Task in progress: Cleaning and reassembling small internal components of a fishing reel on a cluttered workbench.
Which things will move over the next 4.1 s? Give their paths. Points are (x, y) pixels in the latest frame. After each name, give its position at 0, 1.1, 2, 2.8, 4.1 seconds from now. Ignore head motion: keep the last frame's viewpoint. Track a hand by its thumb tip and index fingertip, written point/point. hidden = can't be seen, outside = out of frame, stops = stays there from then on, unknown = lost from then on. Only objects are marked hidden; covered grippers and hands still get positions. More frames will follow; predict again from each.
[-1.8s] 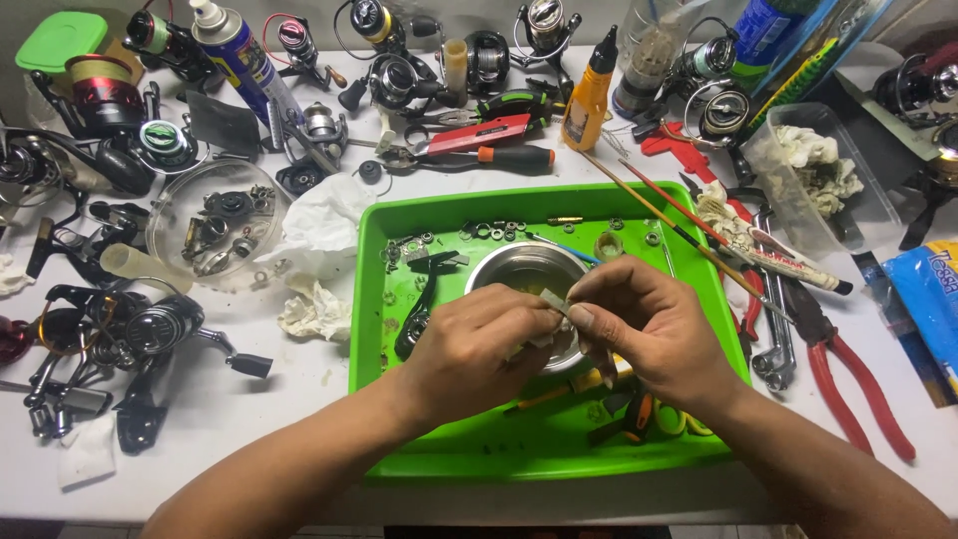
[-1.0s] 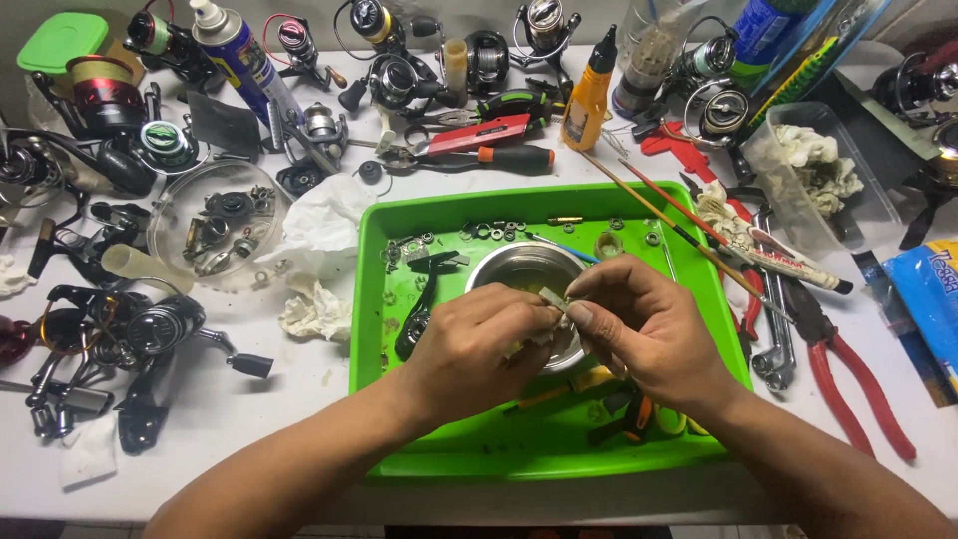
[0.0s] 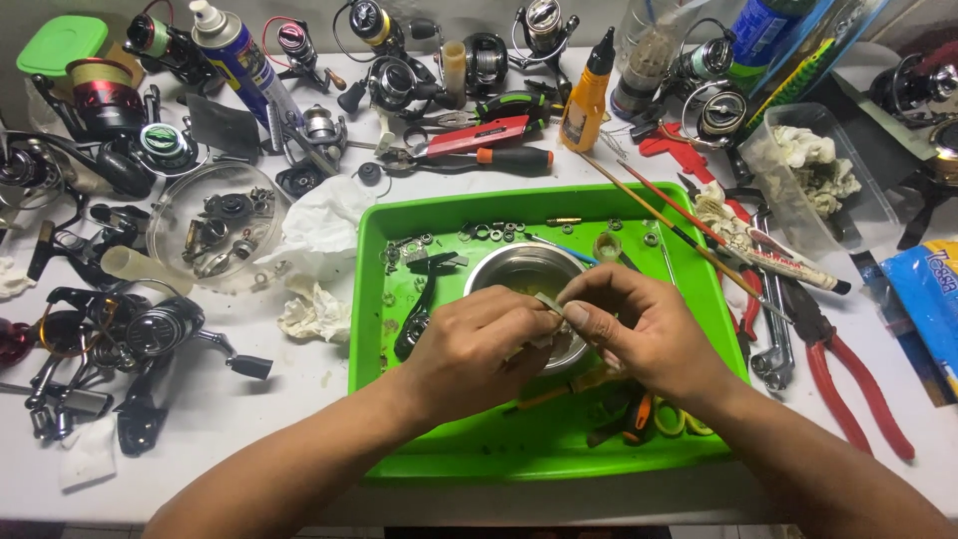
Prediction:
right hand: (572, 310)/(564, 298) (581, 305)/(582, 301) (585, 312)/(582, 308) (576, 328)/(577, 323) (580, 342)/(588, 335)

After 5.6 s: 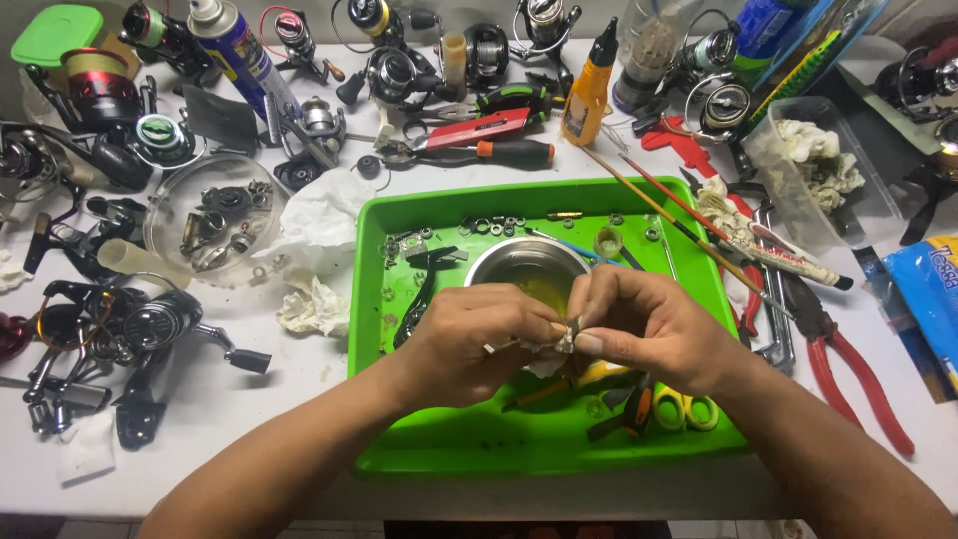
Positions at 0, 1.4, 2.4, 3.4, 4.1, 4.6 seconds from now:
crumpled white tissue: (548, 355) (546, 354) (547, 336) (545, 345) (543, 323) (539, 327)
thin grey abrasive strip: (575, 332) (571, 327) (590, 335) (571, 326) (573, 312) (572, 309)
left hand: (555, 339)/(557, 345) (557, 332)/(561, 342) (547, 339)/(547, 324) (556, 325)/(555, 337) (550, 316)/(555, 320) (551, 312)/(559, 323)
right hand: (578, 343)/(585, 334) (575, 336)/(581, 328) (597, 342)/(602, 334) (577, 327)/(569, 317) (575, 316)/(565, 295) (575, 317)/(565, 300)

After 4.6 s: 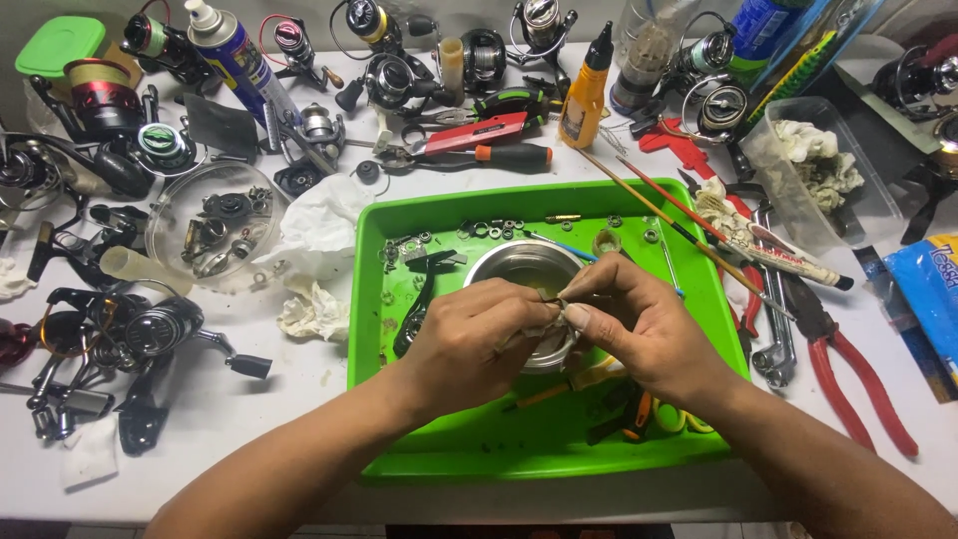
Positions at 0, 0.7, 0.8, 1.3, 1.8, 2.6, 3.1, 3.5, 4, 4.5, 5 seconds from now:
crumpled white tissue: (536, 329) (544, 333) (545, 332) (544, 323) (544, 327) (544, 339) (547, 340) (546, 340) (530, 339) (541, 357) (537, 376)
thin grey abrasive strip: (569, 311) (580, 307) (581, 307) (589, 314) (589, 345) (586, 354) (587, 352) (584, 354) (589, 323) (573, 343) (576, 344)
small silver reel part: hidden hidden hidden (565, 313) (559, 315) (559, 319) (559, 318) (558, 319) (553, 318) (565, 343) (562, 363)
left hand: (548, 315)/(555, 325) (557, 322)/(568, 322) (557, 327)/(566, 322) (556, 332)/(546, 320) (558, 336)/(544, 331) (553, 336)/(544, 334) (555, 337)/(549, 336) (552, 332)/(549, 332) (538, 327)/(542, 311) (553, 345)/(558, 337) (554, 362)/(561, 357)
right hand: (572, 319)/(562, 303) (586, 298)/(581, 295) (588, 299)/(582, 294) (594, 302)/(590, 290) (577, 325)/(580, 310) (571, 327)/(567, 311) (569, 323)/(566, 307) (569, 326)/(563, 307) (598, 302)/(588, 286) (574, 348)/(570, 331) (569, 368)/(563, 354)

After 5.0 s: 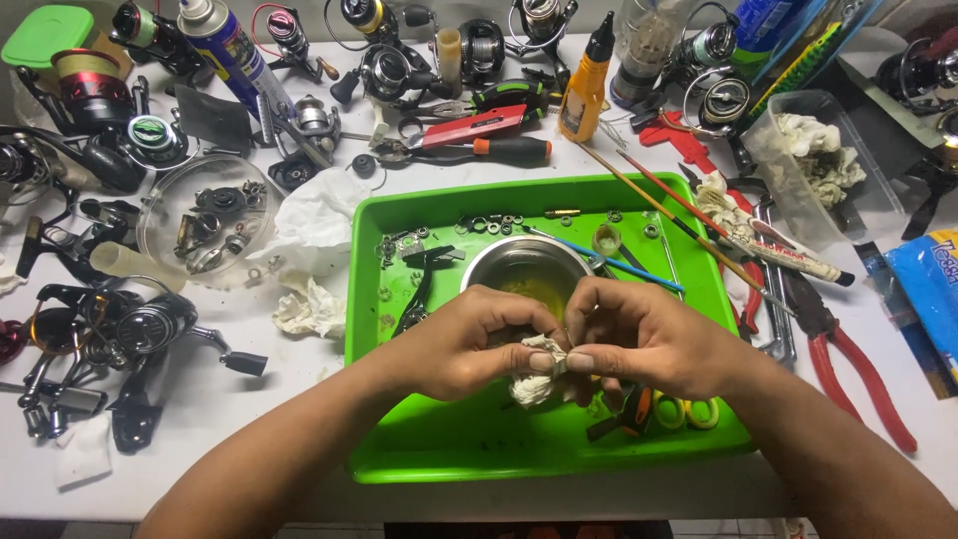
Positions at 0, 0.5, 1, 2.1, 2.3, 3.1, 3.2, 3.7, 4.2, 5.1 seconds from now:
crumpled white tissue: (536, 374) (535, 378) (535, 384) (534, 383) (534, 383) (533, 384) (533, 385) (534, 385) (524, 377) (518, 341)
thin grey abrasive strip: (575, 341) (578, 340) (580, 347) (578, 348) (578, 348) (577, 348) (577, 348) (575, 347) (593, 324) (574, 390)
small silver reel part: (561, 361) (562, 368) (562, 374) (560, 373) (560, 374) (560, 375) (559, 376) (558, 377) (556, 370) (542, 320)
left hand: (553, 360)/(561, 354) (559, 366)/(565, 366) (561, 372)/(564, 373) (561, 371)/(563, 371) (562, 370)/(565, 374) (561, 373)/(563, 374) (564, 371)/(566, 372) (562, 372)/(564, 373) (541, 363)/(559, 352) (531, 321)/(533, 303)
right hand: (569, 366)/(562, 351) (570, 373)/(565, 355) (567, 385)/(564, 365) (567, 383)/(567, 366) (566, 383)/(566, 367) (569, 386)/(569, 368) (564, 387)/(568, 365) (564, 387)/(568, 365) (596, 340)/(587, 319) (564, 372)/(561, 376)

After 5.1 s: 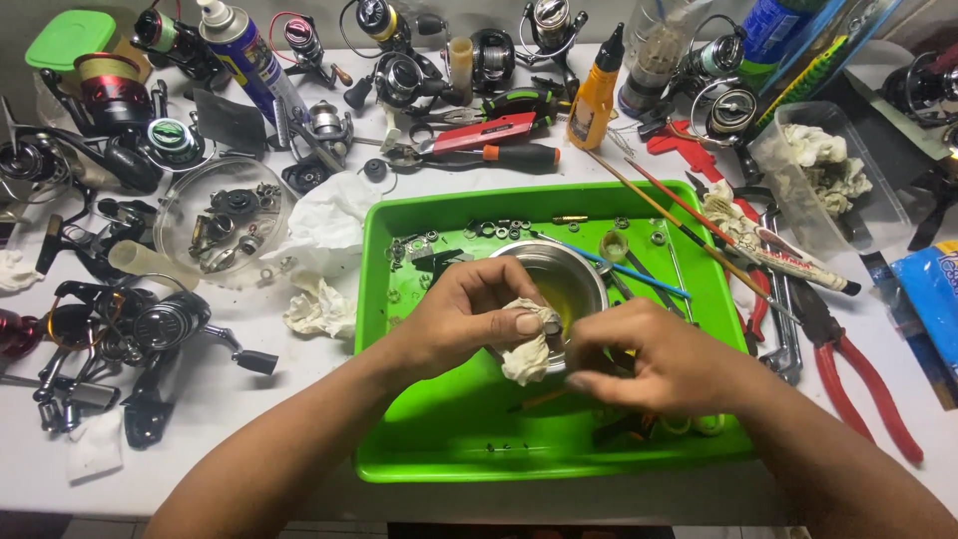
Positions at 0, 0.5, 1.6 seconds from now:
crumpled white tissue: (527, 344) (538, 353) (544, 352)
thin grey abrasive strip: (582, 393) (571, 429) (571, 429)
small silver reel part: (551, 323) (568, 343) (573, 332)
left hand: (540, 324)/(542, 307) (555, 335)/(553, 325) (550, 336)/(546, 312)
right hand: (572, 376)/(568, 379) (571, 347)/(560, 335) (582, 337)/(573, 324)

